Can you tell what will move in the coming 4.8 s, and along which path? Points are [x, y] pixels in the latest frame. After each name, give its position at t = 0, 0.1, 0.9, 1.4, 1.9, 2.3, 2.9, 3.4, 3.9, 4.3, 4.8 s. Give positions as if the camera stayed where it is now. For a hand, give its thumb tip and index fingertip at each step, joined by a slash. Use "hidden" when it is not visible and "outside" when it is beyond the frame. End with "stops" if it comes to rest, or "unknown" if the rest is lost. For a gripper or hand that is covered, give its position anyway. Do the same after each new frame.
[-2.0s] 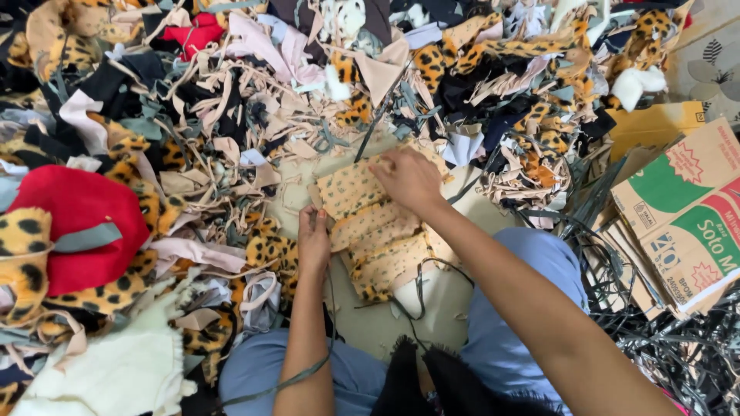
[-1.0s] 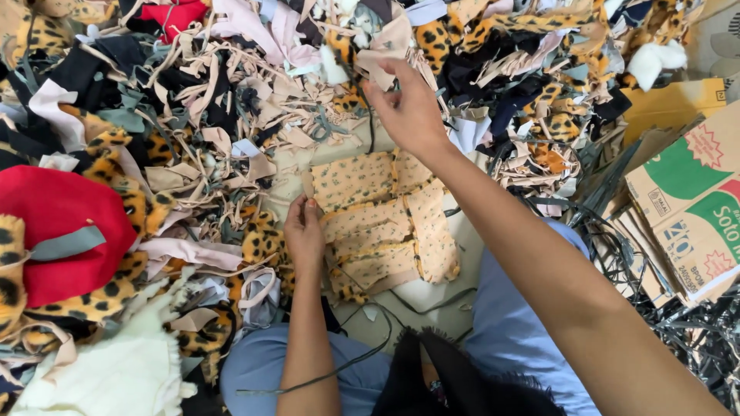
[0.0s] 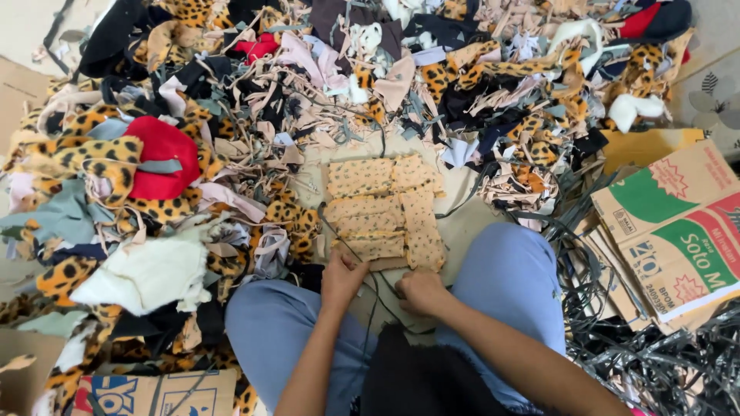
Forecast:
loose dark plastic strap: [368, 277] [370, 276] [249, 276] [239, 321] stops
long black plastic strap: [456, 207] [456, 207] [456, 207] [456, 207] [456, 207] [456, 207] [461, 202] [458, 188] [459, 191] [464, 188] [464, 187]
left hand: [364, 267]/[349, 266] [376, 269]/[356, 269] [296, 264]/[294, 260] [327, 241]/[324, 236] [347, 247]/[341, 242] [344, 240]/[337, 235] [320, 220]/[306, 211] [306, 233]/[307, 229] [310, 233]/[308, 228] [322, 246]/[326, 234] [346, 251]/[345, 239]
right hand: [405, 302]/[406, 295] [400, 304]/[402, 298] [402, 301]/[396, 293] [451, 199]/[455, 206] [448, 198]/[451, 206] [456, 193]/[461, 203] [469, 181]/[470, 187] [465, 194]/[464, 192] [470, 189]/[471, 185] [450, 211]/[449, 200] [433, 225]/[449, 202]

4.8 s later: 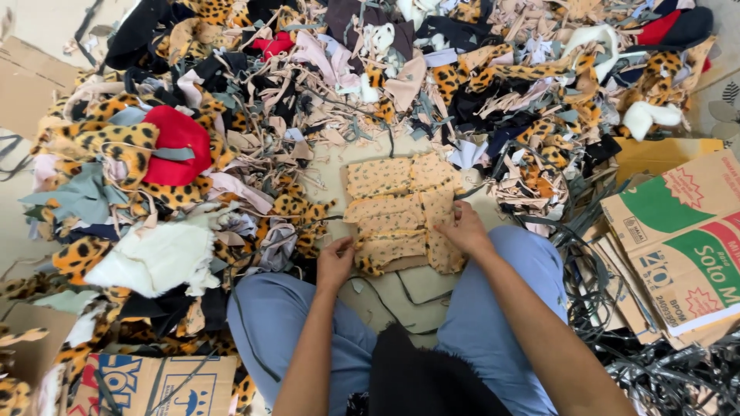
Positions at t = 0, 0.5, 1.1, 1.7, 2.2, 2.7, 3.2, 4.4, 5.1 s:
bunch of black, beige and grey fabric scraps: [293, 122] [293, 122] [293, 122] [293, 122] [302, 127] [272, 131] [278, 133] [288, 135] [284, 144]
left hand: [351, 248]/[351, 237] [355, 250]/[354, 240] [350, 247]/[350, 239] [291, 170]/[273, 148] [299, 158]/[296, 147] [273, 139]/[272, 138] [268, 150]/[257, 134] [295, 184]/[296, 164] [280, 133]/[290, 138]
right hand: [438, 226]/[456, 204] [435, 224]/[453, 201] [432, 223]/[446, 205] [384, 178]/[384, 157] [311, 139]/[325, 106] [276, 150]/[273, 134] [295, 140]/[288, 124] [282, 109]/[290, 101] [281, 145]/[270, 139]

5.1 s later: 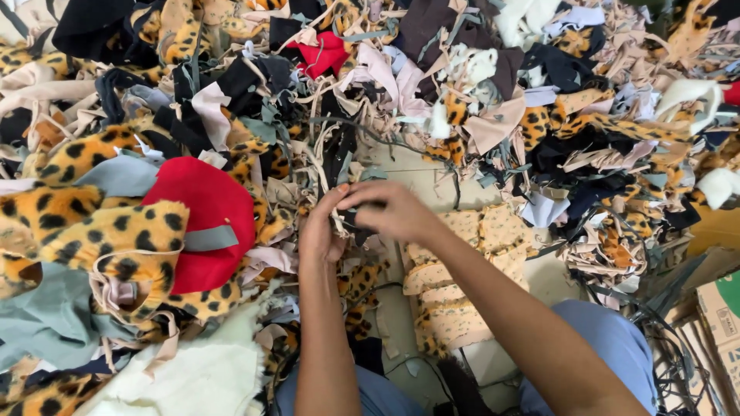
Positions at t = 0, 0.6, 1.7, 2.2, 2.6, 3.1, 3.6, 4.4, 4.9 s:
bunch of black, beige and grey fabric scraps: [353, 214] [377, 217] [550, 334] [513, 294] [507, 285] [499, 273] [503, 276] [491, 280] [490, 280]
left hand: [336, 188]/[341, 189] [372, 265]/[373, 228] [535, 357]/[520, 298] [538, 314]/[494, 253] [513, 290]/[483, 241] [491, 255]/[462, 235] [499, 261]/[492, 228] [470, 229]/[481, 222] [471, 274]/[470, 231]
right hand: [355, 220]/[336, 209] [359, 147]/[359, 135] [610, 352]/[556, 300] [521, 298]/[519, 286] [530, 287]/[538, 257] [526, 264]/[524, 243] [524, 240]/[511, 213] [510, 256]/[496, 238] [497, 254]/[488, 243]

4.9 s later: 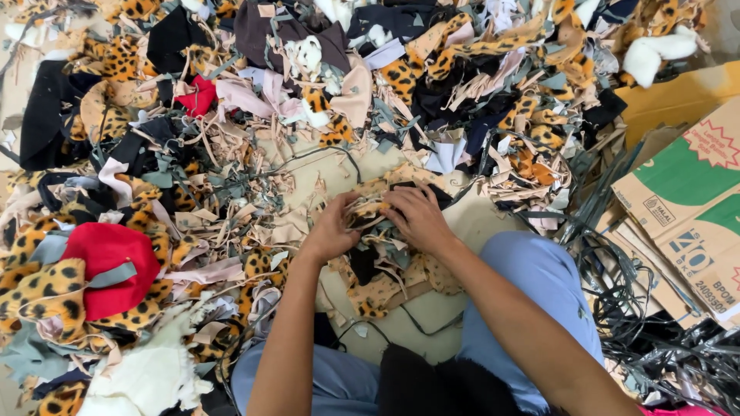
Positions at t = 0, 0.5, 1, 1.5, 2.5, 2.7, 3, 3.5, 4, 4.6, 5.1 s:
bunch of black, beige and grey fabric scraps: [382, 233] [383, 236] [386, 233] [390, 236] [391, 231] [389, 233] [388, 233] [388, 233] [388, 229] [396, 222] [389, 226]
left hand: [363, 233]/[359, 195] [356, 232]/[344, 214] [345, 225]/[349, 209] [358, 230]/[342, 217] [374, 234]/[368, 204] [335, 225]/[339, 209] [325, 239]/[320, 238] [360, 242]/[349, 237] [376, 260]/[373, 225] stops
right hand: [384, 209]/[379, 200] [385, 214]/[381, 206] [399, 204]/[395, 195] [384, 221]/[378, 189] [376, 233]/[367, 205] [375, 232]/[363, 206] [375, 234]/[366, 206] [375, 235]/[367, 207] [380, 230]/[371, 200] [436, 211]/[452, 198] [395, 244]/[393, 240]

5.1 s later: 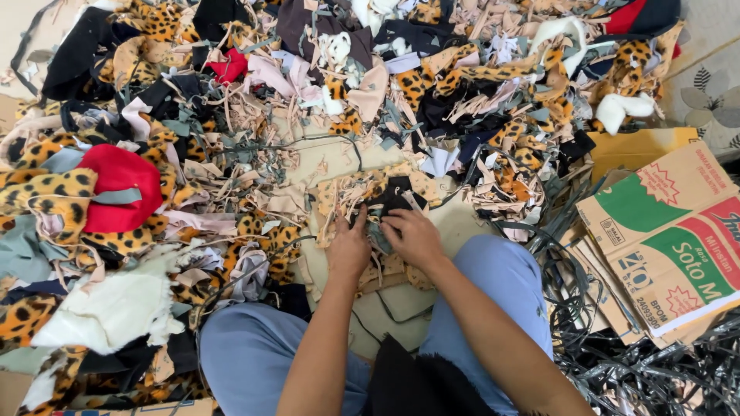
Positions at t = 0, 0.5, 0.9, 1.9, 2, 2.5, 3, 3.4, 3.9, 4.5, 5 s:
small bunch of beige and grey fabric strips: hidden [275, 191] [275, 191] [275, 191] [275, 191] [275, 191] [275, 191] [268, 195] [253, 188] [241, 184] [249, 181]
left hand: [361, 235]/[365, 207] [367, 234]/[367, 212] [359, 226]/[348, 209] [372, 187]/[372, 175] [375, 191]/[372, 180] [374, 192]/[365, 179] [264, 224]/[237, 197] [256, 208]/[251, 193] [251, 204]/[248, 189] [244, 201]/[244, 187] [245, 200]/[245, 187]
right hand: [384, 224]/[382, 222] [359, 227]/[354, 202] [363, 223]/[356, 197] [360, 225]/[361, 197] [361, 226]/[366, 194] [363, 226]/[365, 196] [289, 209]/[283, 183] [287, 193]/[273, 188] [260, 201]/[256, 178] [243, 176]/[241, 145] [266, 184]/[258, 174]

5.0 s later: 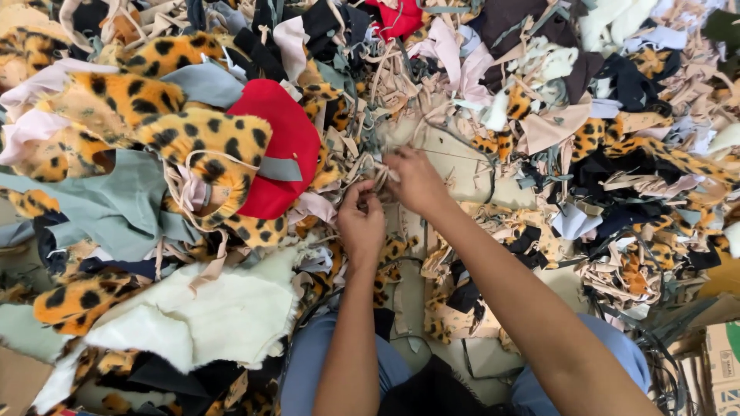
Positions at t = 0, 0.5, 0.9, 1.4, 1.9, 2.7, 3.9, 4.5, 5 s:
small bunch of beige and grey fabric strips: [377, 176] [387, 180] [397, 186] [523, 296] [509, 308] [545, 320] [518, 313] [504, 306] [505, 307]
left hand: [368, 198]/[372, 182] [367, 195]/[370, 181] [365, 195]/[366, 183] [404, 240]/[406, 213] [512, 303]/[500, 285] [546, 336]/[546, 318] [497, 335]/[483, 331] [483, 331]/[480, 332] [479, 326]/[480, 320]
right hand: [386, 182]/[380, 166] [387, 211]/[383, 138] [407, 201]/[401, 184] [523, 324]/[505, 289] [524, 322]/[519, 304] [544, 328]/[560, 288] [533, 329]/[543, 304] [520, 326]/[516, 315] [519, 331]/[519, 320]

